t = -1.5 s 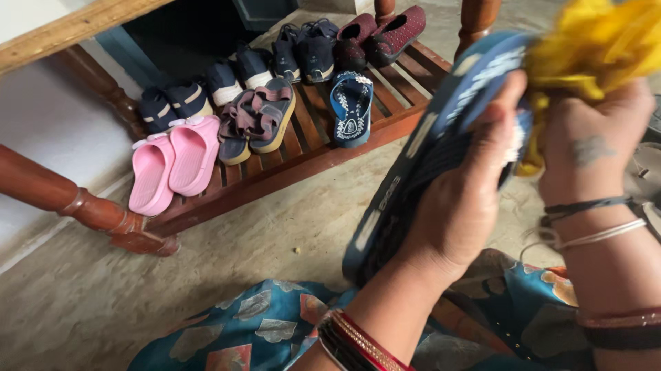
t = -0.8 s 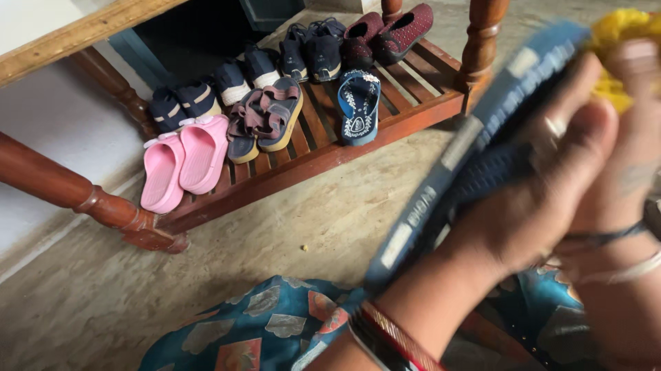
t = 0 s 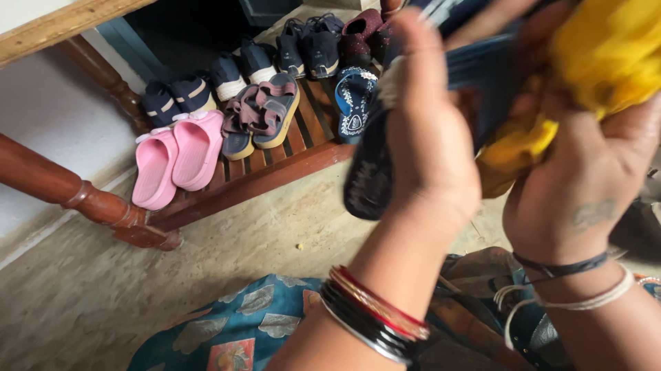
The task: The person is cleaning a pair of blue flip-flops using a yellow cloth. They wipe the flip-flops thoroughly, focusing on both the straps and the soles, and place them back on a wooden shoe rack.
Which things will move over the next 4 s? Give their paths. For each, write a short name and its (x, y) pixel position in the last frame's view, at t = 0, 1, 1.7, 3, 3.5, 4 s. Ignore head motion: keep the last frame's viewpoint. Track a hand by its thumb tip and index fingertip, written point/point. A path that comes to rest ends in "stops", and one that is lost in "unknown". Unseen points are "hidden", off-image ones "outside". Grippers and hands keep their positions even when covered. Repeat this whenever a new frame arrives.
blue floral flip-flop: (454, 88) (530, 117) (494, 127) (486, 117) (487, 101) (453, 61)
yellow cloth: (589, 77) (608, 133) (567, 65) (538, 69) (527, 52) (426, 114)
left hand: (407, 41)/(510, 33) (488, 201)/(469, 123) (490, 131)/(505, 142) (470, 94)/(500, 111) (498, 101)/(511, 108) (433, 102)/(455, 92)
right hand: (554, 92)/(591, 57) (548, 96)/(558, 71) (513, 82)/(545, 38) (529, 92)/(566, 35) (544, 87)/(550, 50) (465, 171)/(463, 141)

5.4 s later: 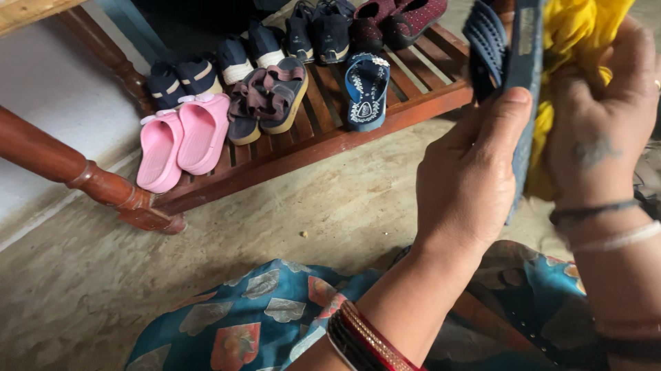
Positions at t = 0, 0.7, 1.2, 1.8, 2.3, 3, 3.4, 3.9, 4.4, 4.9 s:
blue floral flip-flop: (516, 77) (515, 72) (526, 87) (472, 83) (365, 158) (327, 178) (343, 132) (409, 91) (443, 83) (505, 118)
yellow cloth: (573, 52) (557, 77) (536, 147) (482, 167) (462, 148) (459, 121) (412, 162) (533, 70) (570, 70) (550, 171)
left hand: (513, 90)/(517, 94) (508, 118)/(507, 129) (496, 174)/(473, 129) (409, 60)/(449, 58) (379, 81)/(446, 55) (368, 69)/(437, 59) (321, 52)/(398, 31) (329, 38)/(439, 17) (400, 53)/(464, 42) (532, 87)/(549, 92)
right hand: (562, 81)/(577, 36) (556, 80)/(556, 52) (583, 42)/(530, 46) (508, 89)/(489, 73) (465, 144)/(463, 114) (475, 154)/(458, 88) (452, 204)/(438, 139) (527, 109)/(535, 61) (574, 65)/(563, 16) (572, 69)/(557, 66)

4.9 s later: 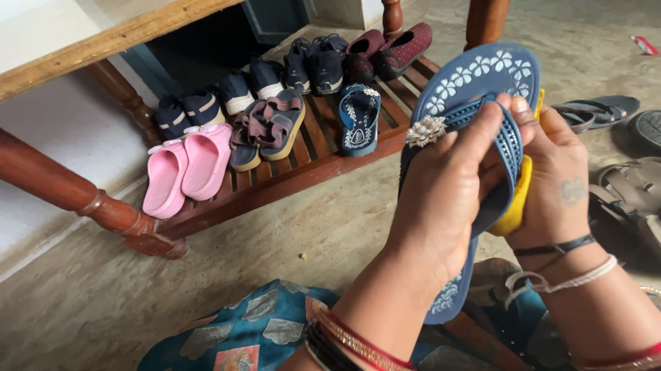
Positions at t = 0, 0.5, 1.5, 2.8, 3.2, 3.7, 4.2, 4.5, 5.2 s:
blue floral flip-flop: (475, 144) (510, 125) (316, 83) (424, 150) (459, 135) (491, 131) (506, 153) (502, 101) (484, 152)
yellow cloth: (519, 191) (557, 177) (255, 331) hidden (397, 121) (488, 67) (536, 70) (534, 120) (503, 44)
left hand: (491, 118)/(510, 121) (454, 183)/(444, 115) (322, 190)/(359, 161) (400, 148)/(400, 164) (454, 123)/(423, 132) (491, 118)/(500, 71) (521, 75)/(511, 47) (514, 137)/(518, 111) (483, 56)/(489, 45)
right hand: (528, 102)/(516, 100) (608, 68)/(564, 64) (269, 369)/(273, 283) (449, 135)/(407, 144) (494, 123)/(474, 118) (486, 130)/(474, 119) (511, 134)/(480, 138) (509, 134)/(487, 127) (494, 134)/(466, 134)

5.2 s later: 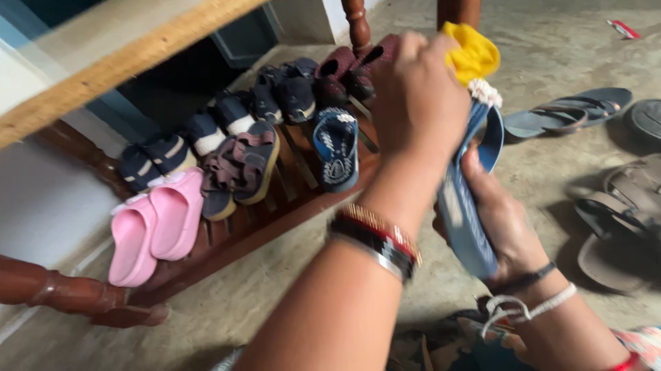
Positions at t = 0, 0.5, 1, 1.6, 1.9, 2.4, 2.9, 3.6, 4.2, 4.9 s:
blue floral flip-flop: (467, 175) (454, 94) (463, 178) (484, 151) (476, 138) (329, 154) (408, 172) (413, 114) (439, 109) (421, 123)
yellow cloth: (470, 54) (490, 116) (474, 42) (432, 99) (412, 125) (418, 176) (443, 144) (448, 152) (482, 151) (467, 167)
left hand: (449, 69)/(454, 55) (491, 171)/(498, 133) (435, 68)/(453, 28) (490, 110)/(465, 117) (483, 172)/(419, 147) (312, 165)/(336, 171) (414, 180)/(395, 204) (427, 152)/(387, 147) (426, 147)/(408, 159) (422, 151)/(395, 159)
right hand: (475, 155)/(444, 155) (480, 160)/(450, 148) (472, 151)/(439, 162) (482, 141)/(449, 143) (463, 150)/(443, 144) (423, 181)/(418, 158) (423, 150)/(425, 138) (427, 175)/(432, 152) (442, 156)/(455, 130) (438, 169)/(435, 159)

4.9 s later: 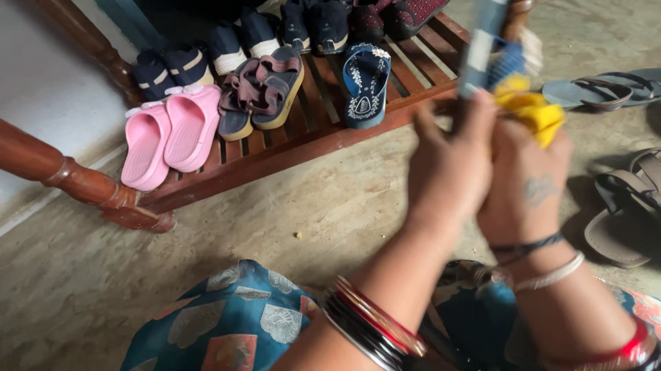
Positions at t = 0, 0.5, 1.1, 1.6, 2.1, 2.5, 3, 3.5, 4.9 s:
blue floral flip-flop: (489, 57) (518, 76) (525, 87) (461, 58) (478, 2) hidden hidden hidden outside
yellow cloth: (530, 111) (570, 106) (569, 126) (515, 124) (558, 165) hidden hidden hidden outside
left hand: (487, 86)/(443, 98) (534, 124)/(474, 116) (551, 132)/(476, 114) (485, 88)/(430, 86) (500, 40)/(455, 48) unknown
right hand: (496, 110)/(494, 100) (491, 118)/(487, 120) (487, 132)/(485, 122) (480, 136)/(481, 131) (498, 230)/(512, 152) unknown

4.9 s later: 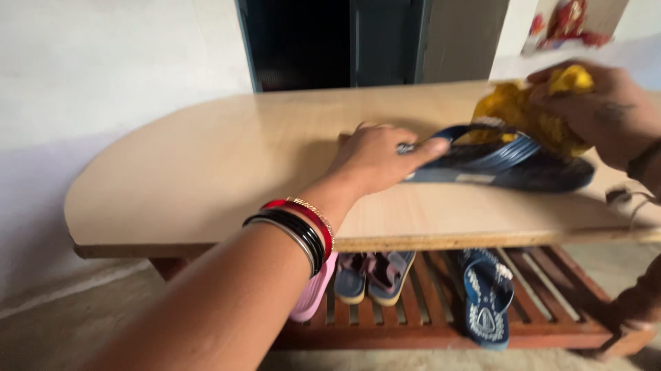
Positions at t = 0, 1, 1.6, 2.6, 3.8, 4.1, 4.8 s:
blue floral flip-flop: (496, 165) (520, 173) (495, 166) (478, 160) (488, 152) (476, 154) (468, 158)
yellow cloth: (527, 111) (550, 121) (583, 156) (555, 157) (548, 113) (516, 129) (522, 153)
left hand: (436, 155)/(410, 147) (462, 199)/(435, 153) (461, 195)/(432, 150) (460, 190)/(425, 162) (456, 186)/(420, 167) (456, 185)/(419, 158) (449, 186)/(424, 153)
right hand: (533, 98)/(533, 85) (543, 138)/(560, 128) (562, 168)/(579, 145) (561, 178)/(568, 147) (538, 121)/(538, 114) (517, 126)/(521, 119) (530, 157)/(526, 141)

